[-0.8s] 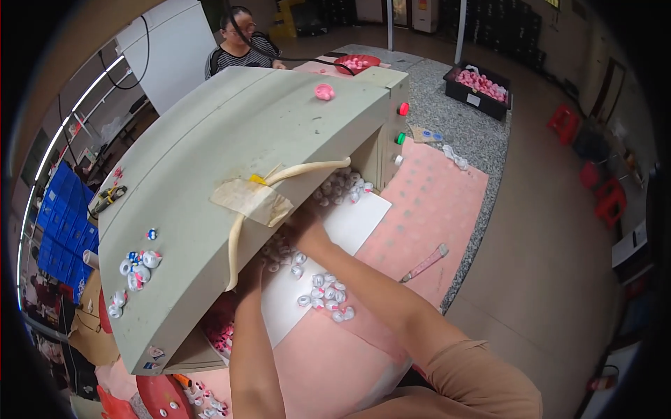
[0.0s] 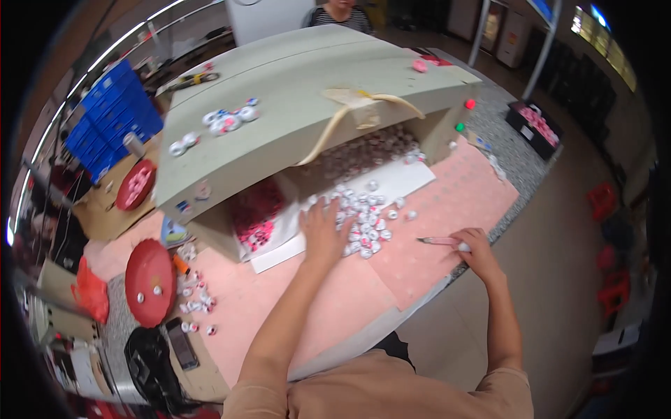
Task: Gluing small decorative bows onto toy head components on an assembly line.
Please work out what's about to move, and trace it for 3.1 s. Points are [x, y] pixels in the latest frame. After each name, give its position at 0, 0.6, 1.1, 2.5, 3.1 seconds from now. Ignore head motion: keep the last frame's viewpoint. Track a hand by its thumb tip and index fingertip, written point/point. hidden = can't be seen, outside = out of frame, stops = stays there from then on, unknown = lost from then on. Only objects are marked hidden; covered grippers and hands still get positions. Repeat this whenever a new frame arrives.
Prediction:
pink-handled craft knife: [440, 241] [216, 264] [206, 226] [219, 241] hidden
small translucent glue bottle: hidden hidden hidden [365, 246] [327, 284]
white toy head with pink detail: hidden [351, 266] [351, 266] [303, 282] [282, 294]
white toy head: [463, 247] [419, 255] [435, 225] hidden hidden
left hand: [350, 220]/[335, 200] [226, 277]/[236, 270] [217, 239]/[209, 229] [305, 291]/[296, 280] [266, 295]/[273, 281]
right hand: [459, 250]/[456, 237] [404, 253]/[405, 238] [420, 222]/[423, 214] [352, 239]/[350, 231] [324, 291]/[324, 286]

